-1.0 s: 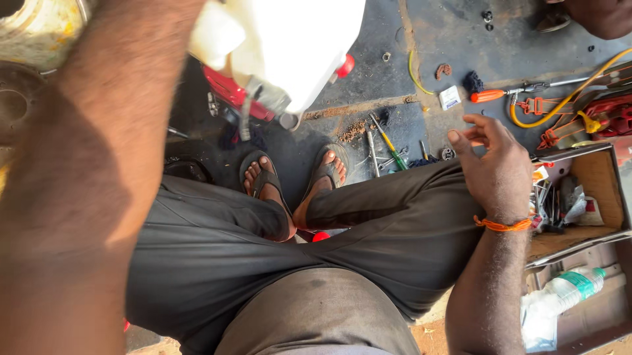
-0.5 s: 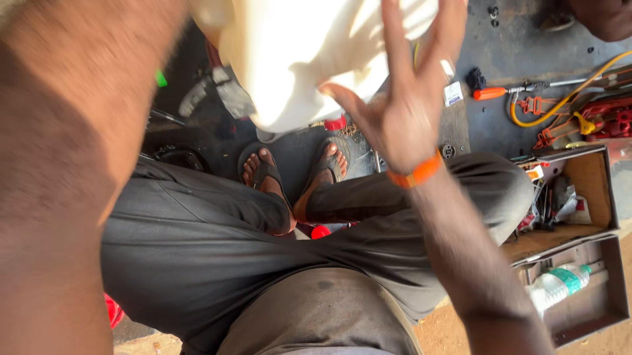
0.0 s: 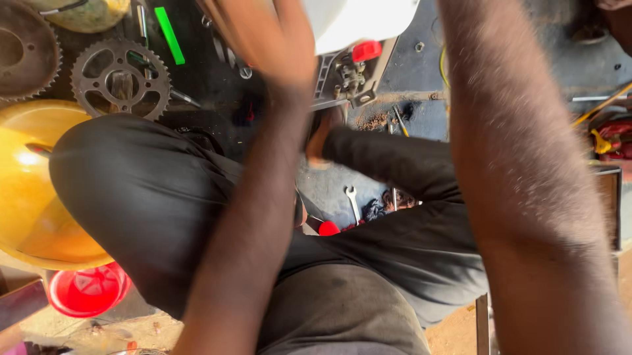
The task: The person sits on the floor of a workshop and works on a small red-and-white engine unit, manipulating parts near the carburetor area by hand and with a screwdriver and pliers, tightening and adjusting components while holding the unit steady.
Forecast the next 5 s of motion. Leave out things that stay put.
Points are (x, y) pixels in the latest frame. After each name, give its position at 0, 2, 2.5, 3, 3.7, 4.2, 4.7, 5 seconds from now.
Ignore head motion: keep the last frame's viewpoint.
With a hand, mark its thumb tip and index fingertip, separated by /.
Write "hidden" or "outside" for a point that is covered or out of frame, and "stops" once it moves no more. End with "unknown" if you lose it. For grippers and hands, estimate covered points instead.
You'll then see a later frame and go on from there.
red-and-white engine unit with tank: (341, 35) (317, 34) (317, 36) (319, 42) (328, 37) (330, 37) (325, 30) (321, 26)
right hand: (310, 68)/(334, 33) (382, 26)/(407, 5) (351, 108)/(356, 96) (338, 113)/(346, 83) (346, 100)/(351, 83) (342, 102)/(346, 87) (338, 96)/(340, 84) (335, 96)/(336, 82)

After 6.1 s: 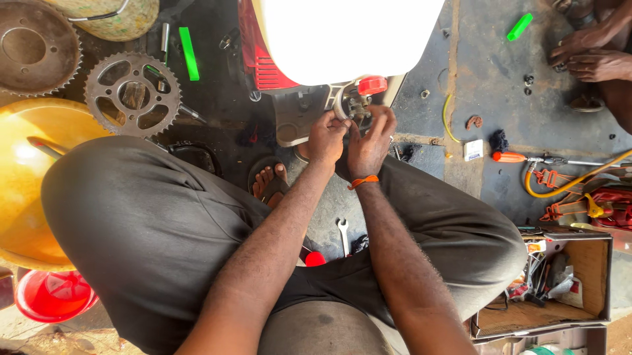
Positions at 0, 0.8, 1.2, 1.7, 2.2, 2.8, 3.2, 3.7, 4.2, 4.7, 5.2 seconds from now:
red-and-white engine unit with tank: (331, 59) (344, 59) (340, 63) (337, 72) (334, 75) (332, 78) (333, 80) (331, 79) (325, 75) (324, 80) (321, 81)
left hand: (351, 119)/(349, 113) (348, 125)/(347, 124) (348, 108)/(343, 100) stops
right hand: (351, 125)/(372, 108) (348, 118)/(409, 93) (345, 120)/(405, 96) (346, 123)/(408, 99) (347, 119)/(409, 101) (346, 120)/(402, 112) (348, 120)/(400, 111) (353, 130)/(396, 111) (334, 123)/(397, 100) (342, 120)/(401, 98) (341, 122)/(403, 98)

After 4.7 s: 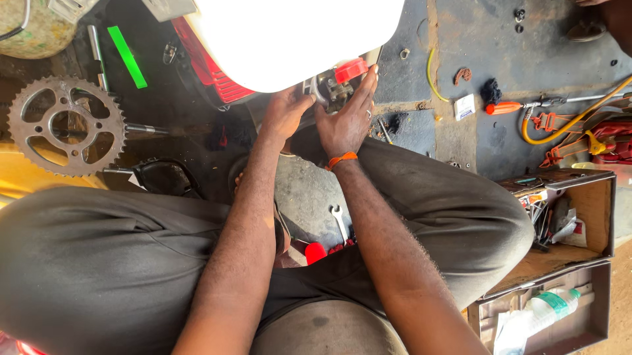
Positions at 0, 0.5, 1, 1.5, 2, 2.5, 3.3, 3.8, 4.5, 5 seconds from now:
red-and-white engine unit with tank: (288, 59) (286, 61) (278, 52) (295, 69) (286, 56) (289, 39) (301, 46) (296, 43) (293, 43) (298, 49)
small metal nut: (404, 53) (404, 53) (404, 53) (400, 63) (396, 73) (353, 125) (333, 112) (335, 102) hidden hidden
left hand: (317, 92)/(314, 75) (322, 93)/(313, 78) (318, 97)/(313, 78) (326, 119)/(328, 104) (322, 92)/(312, 91) (325, 81)/(323, 85) (341, 85)/(331, 76) (336, 82)/(333, 77) (335, 92)/(318, 77) (339, 82)/(330, 72)
right hand: (318, 101)/(377, 68) (317, 103)/(379, 67) (396, 86)/(407, 76) (389, 66)/(395, 51) (401, 67)/(390, 65) (355, 126)/(349, 122) (330, 107)/(332, 107) (335, 100)/(329, 102) (338, 100)/(330, 94) (342, 109)/(341, 98)

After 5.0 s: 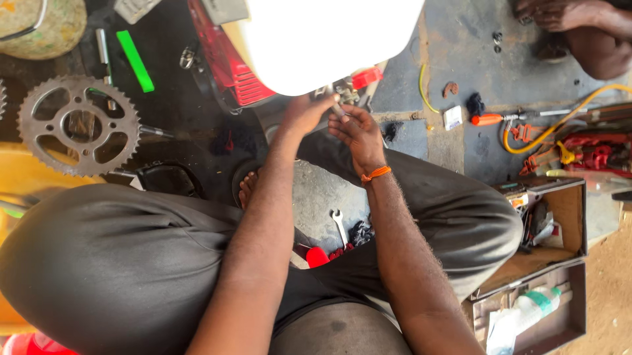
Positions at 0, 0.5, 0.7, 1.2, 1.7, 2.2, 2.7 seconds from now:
red-and-white engine unit with tank: (301, 59) (310, 59) (315, 61) (307, 65) (295, 64) (293, 64) (290, 59)
left hand: (340, 92)/(331, 82) (337, 102)/(328, 86) (336, 104)/(324, 85) (333, 100)/(320, 85) (331, 101)/(320, 88) (331, 96)/(316, 76) (328, 94)/(315, 76)
right hand: (343, 117)/(341, 107) (337, 112)/(347, 110) (338, 113)/(365, 103) (332, 105)/(384, 80) (339, 110)/(376, 84) (338, 114)/(378, 85) (329, 118)/(377, 82)

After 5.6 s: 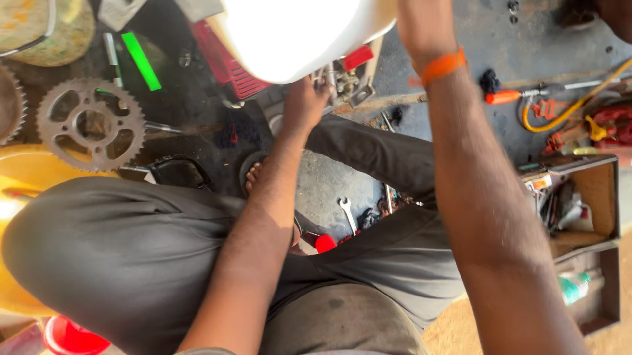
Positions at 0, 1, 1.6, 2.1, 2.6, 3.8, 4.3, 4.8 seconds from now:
red-and-white engine unit with tank: (291, 49) (310, 50) (328, 46) (329, 34) (277, 53) (220, 27) (235, 31) (261, 34)
left hand: (334, 81)/(313, 59) (344, 75)/(332, 56) (357, 83)/(338, 67) (361, 85)/(362, 63) (328, 99)/(322, 92) (294, 76)/(291, 75) (308, 86)/(297, 82) (318, 98)/(303, 90)
right hand: (384, 0)/outside (332, 63)/(347, 57) (352, 70)/(356, 66) (338, 74)/(355, 63) (444, 165)/(461, 137) (496, 198)/(502, 187) (499, 195)/(503, 184) (501, 194)/(503, 183)

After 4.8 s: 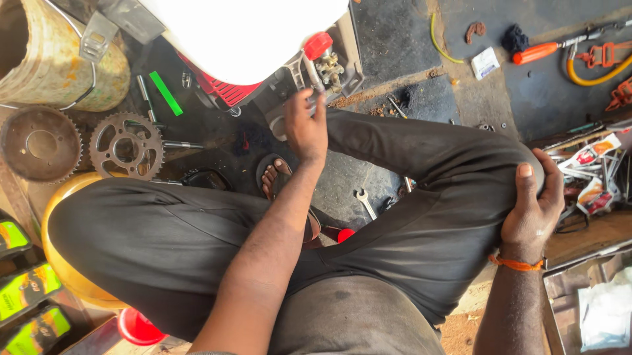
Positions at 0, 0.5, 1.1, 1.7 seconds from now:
red-and-white engine unit with tank: (257, 47) (266, 52) (271, 63) (272, 60)
left hand: (320, 95)/(305, 91) (326, 80)/(318, 88) (328, 84)/(320, 85) (331, 86)/(325, 89)

